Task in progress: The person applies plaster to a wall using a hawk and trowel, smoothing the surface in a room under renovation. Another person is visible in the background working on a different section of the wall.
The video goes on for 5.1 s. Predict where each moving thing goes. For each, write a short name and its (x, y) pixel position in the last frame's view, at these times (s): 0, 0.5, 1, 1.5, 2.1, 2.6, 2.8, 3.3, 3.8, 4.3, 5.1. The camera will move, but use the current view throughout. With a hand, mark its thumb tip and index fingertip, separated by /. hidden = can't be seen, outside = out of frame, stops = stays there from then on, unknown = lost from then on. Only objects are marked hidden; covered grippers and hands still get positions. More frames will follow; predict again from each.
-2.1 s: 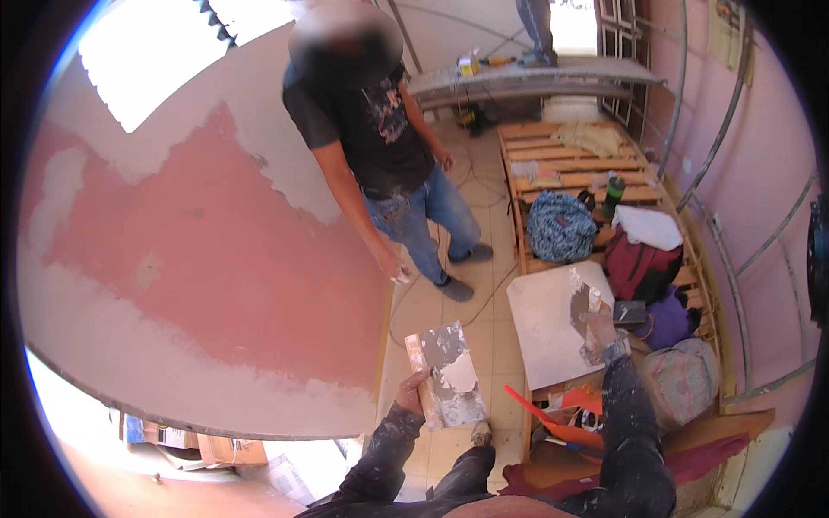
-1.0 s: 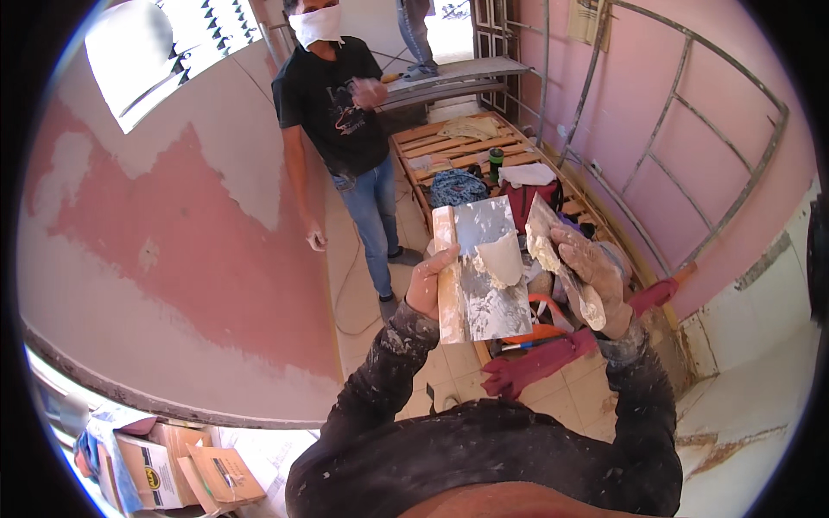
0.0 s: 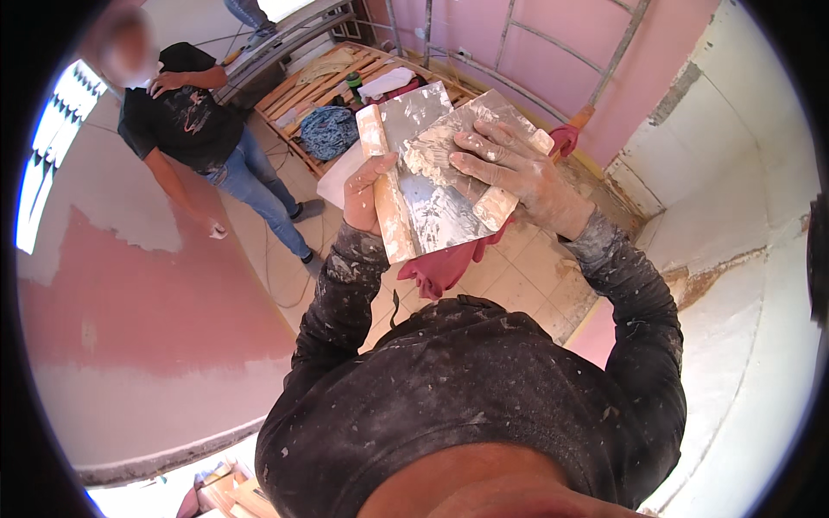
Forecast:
wide steel plaster scraper with wooden grip: (422, 172) (464, 166) (459, 147) (480, 164) (499, 188) (492, 177) (506, 177) (530, 187) (583, 201) (599, 150) (646, 138)
wide steel plaster scraper with wooden grip: (484, 153) (579, 185) (512, 206) (522, 186) (558, 195) (568, 235) (529, 223) (566, 226) (637, 229) (614, 285) (597, 297)
left hand: (385, 160)/(400, 152) (435, 140)/(452, 136) (449, 136)/(466, 130) (473, 145)/(482, 140) (481, 148)/(499, 151) (484, 149)/(497, 150) (508, 158)/(518, 155) (536, 171)/(544, 165) (585, 172)/(590, 177) (582, 131)/(592, 132) (643, 117)/(655, 131)
right hand: (483, 193)/(455, 158) (572, 208)/(560, 167) (516, 221)/(496, 181) (548, 224)/(529, 182) (549, 224)/(559, 186) (566, 266)/(570, 224) (544, 255)/(538, 215) (578, 253)/(574, 220) (628, 256)/(640, 223) (606, 295)/(614, 281) (592, 298)/(594, 304)

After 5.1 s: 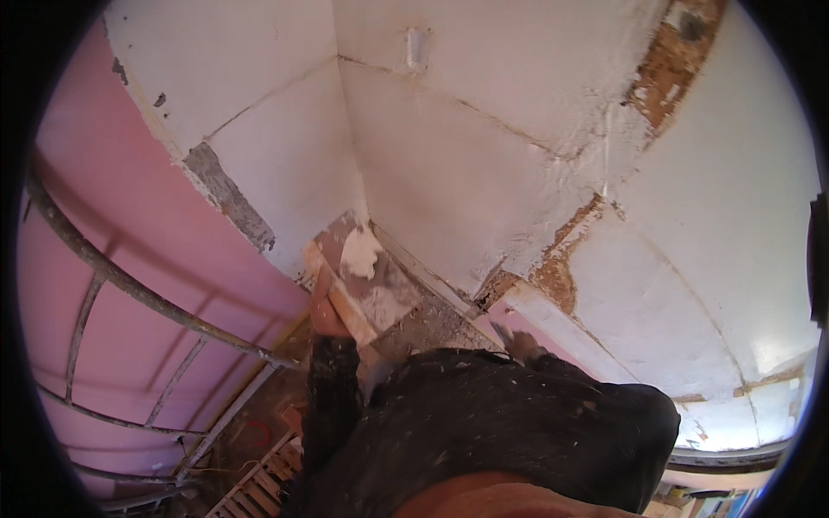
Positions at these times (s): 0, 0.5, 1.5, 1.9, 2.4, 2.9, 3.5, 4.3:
wide steel plaster scraper with wooden grip: (361, 276) (379, 221) (398, 238) (401, 219) (379, 182) (375, 173) (373, 167) (337, 115)
wide steel plaster scraper with wooden grip: (505, 337) (425, 261) (423, 315) (412, 311) (363, 248) (354, 194) (362, 203) (383, 66)
left hand: (323, 268)/(347, 250) (363, 208)/(381, 203) (402, 205)/(416, 225) (399, 190)/(418, 208) (383, 152)/(398, 168) (381, 150)/(396, 169) (381, 149)/(388, 166) (324, 102)/(340, 101)
right hand: (508, 346)/(510, 340) (425, 280)/(425, 256) (403, 320)/(414, 324) (392, 312)/(409, 317) (346, 252)/(369, 247) (345, 212)/(362, 186) (352, 220)/(366, 199) (379, 83)/(386, 58)

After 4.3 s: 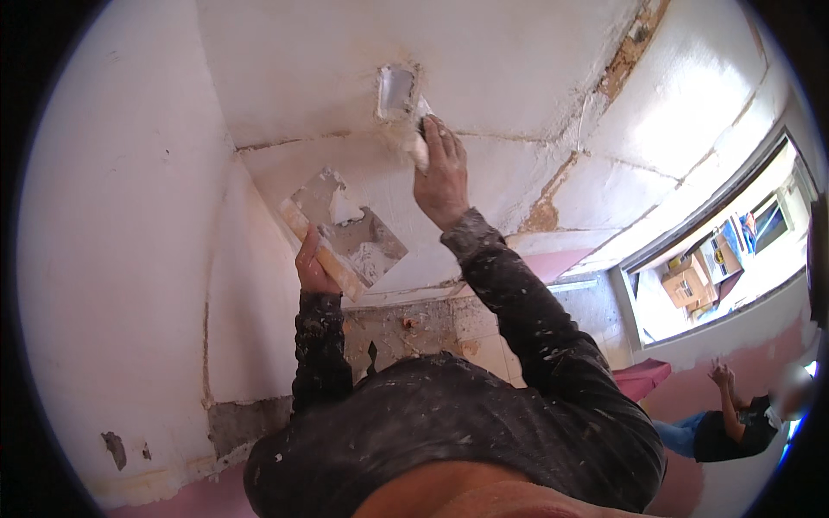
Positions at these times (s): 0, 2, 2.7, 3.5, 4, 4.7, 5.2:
wide steel plaster scraper with wooden grip: (342, 233) (386, 231) (414, 221) (433, 217) (361, 228) (332, 242) (373, 237)
wide steel plaster scraper with wooden grip: (421, 133) (532, 97) (581, 150) (484, 246) (462, 144) (512, 140) (505, 302)
left hand: (306, 228)/(322, 211) (353, 233)/(360, 213) (380, 210)/(392, 200) (423, 201)/(429, 206) (329, 216)/(343, 205) (305, 234)/(319, 219) (336, 221)/(359, 207)
right hand: (423, 160)/(429, 121) (516, 128)/(494, 115) (560, 168)/(546, 145) (500, 259)/(472, 235) (479, 157)/(458, 127) (499, 163)/(478, 141) (506, 296)/(509, 282)

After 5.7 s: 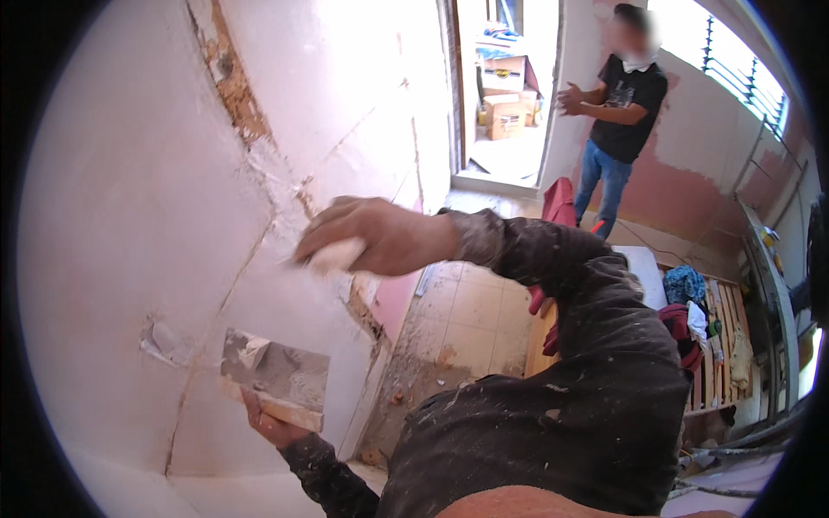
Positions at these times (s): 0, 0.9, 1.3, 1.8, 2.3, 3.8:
wide steel plaster scraper with wooden grip: (275, 378) (272, 366) (261, 426) (257, 448) (262, 450) (263, 442)
wide steel plaster scraper with wooden grip: (324, 256) (295, 339) (287, 328) (213, 328) (274, 360) (206, 250)
left hand: (245, 393)/(251, 365) (260, 375)/(265, 362) (245, 452)/(239, 429) (251, 486)/(239, 468) (259, 487)/(247, 473) (252, 473)/(243, 449)
right hand: (336, 261)/(307, 251) (310, 332)/(283, 337) (282, 326)/(277, 327) (221, 345)/(202, 314) (272, 377)/(244, 368) (237, 268)/(219, 287)

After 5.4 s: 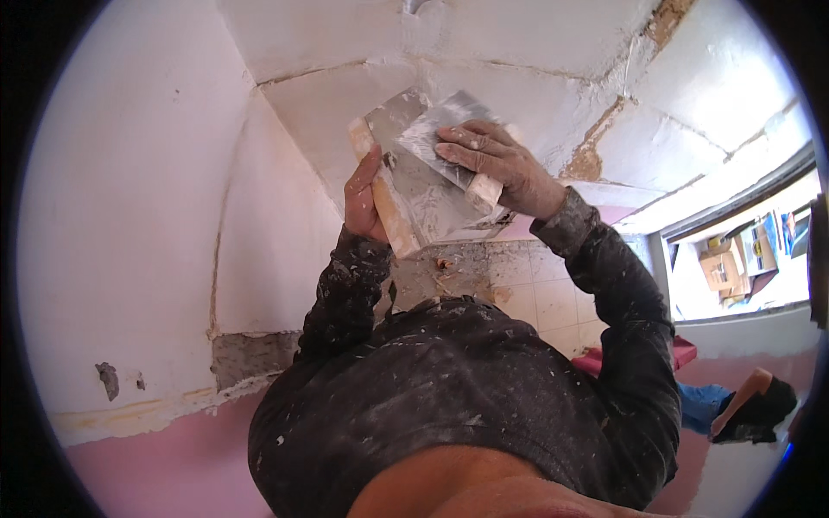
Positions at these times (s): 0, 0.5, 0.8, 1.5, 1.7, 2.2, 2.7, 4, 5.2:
wide steel plaster scraper with wooden grip: (417, 181) (410, 119) (439, 158) (385, 161) (374, 162) (422, 162) (410, 194) (340, 218) (424, 221)
wide steel plaster scraper with wooden grip: (461, 145) (512, 213) (505, 202) (461, 157) (547, 110) (546, 197) (484, 214) (289, 38) outside
left hand: (371, 148)/(405, 137) (417, 152)/(409, 125) (441, 172)/(449, 140) (374, 188)/(372, 170) (360, 162)/(363, 155) (397, 162)/(407, 144) (438, 188)/(438, 156) (357, 224)/(354, 218) (428, 237)/(425, 230)
right hand: (473, 180)/(449, 145) (565, 171)/(546, 169) (550, 159)/(538, 164) (518, 130)/(505, 123) (532, 150)/(526, 112) (549, 202)/(544, 183) (538, 178)/(518, 181) (274, 45)/(320, 17) outside

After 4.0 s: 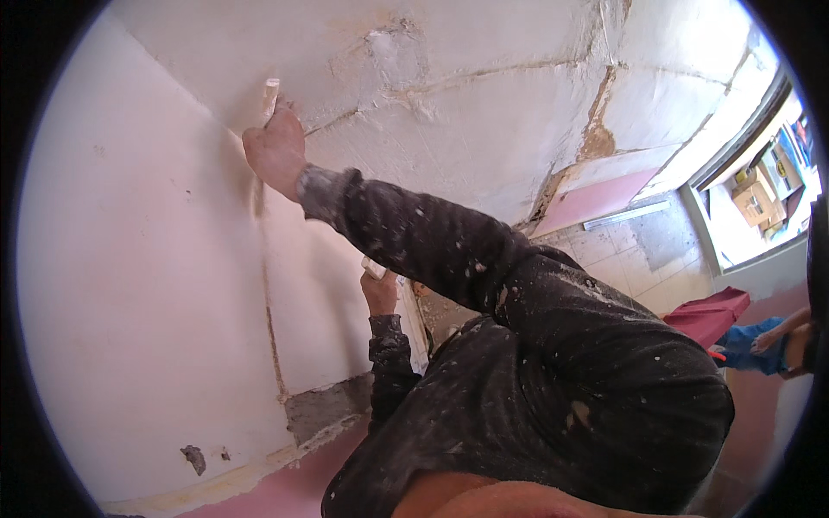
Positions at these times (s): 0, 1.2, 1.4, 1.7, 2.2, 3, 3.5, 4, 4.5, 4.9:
wide steel plaster scraper with wooden grip: (376, 265) (456, 244) (459, 243) (464, 247) (418, 272) (392, 299) (394, 302) (395, 301) (401, 296) (399, 304)
wide steel plaster scraper with wooden grip: (267, 123) outside (388, 25) outside (422, 158) (316, 37) (329, 125) (327, 57) (315, 24) (381, 1)
left hand: (393, 267)/(389, 262) (464, 258)/(459, 252) (464, 259)/(459, 254) (468, 265)/(462, 260) (421, 278)/(412, 269) (395, 310)/(384, 302) (396, 315)/(392, 310) (398, 315)/(390, 308) (405, 308)/(398, 301) (406, 315)/(398, 307)
right hand: (256, 134)/(288, 93) outside (416, 8)/(387, 41) outside (439, 164)/(436, 137) (285, 78)/(283, 71) (325, 132)/(327, 108) (317, 101)/(304, 67) (285, 44)/(280, 30) (376, 25)/outside

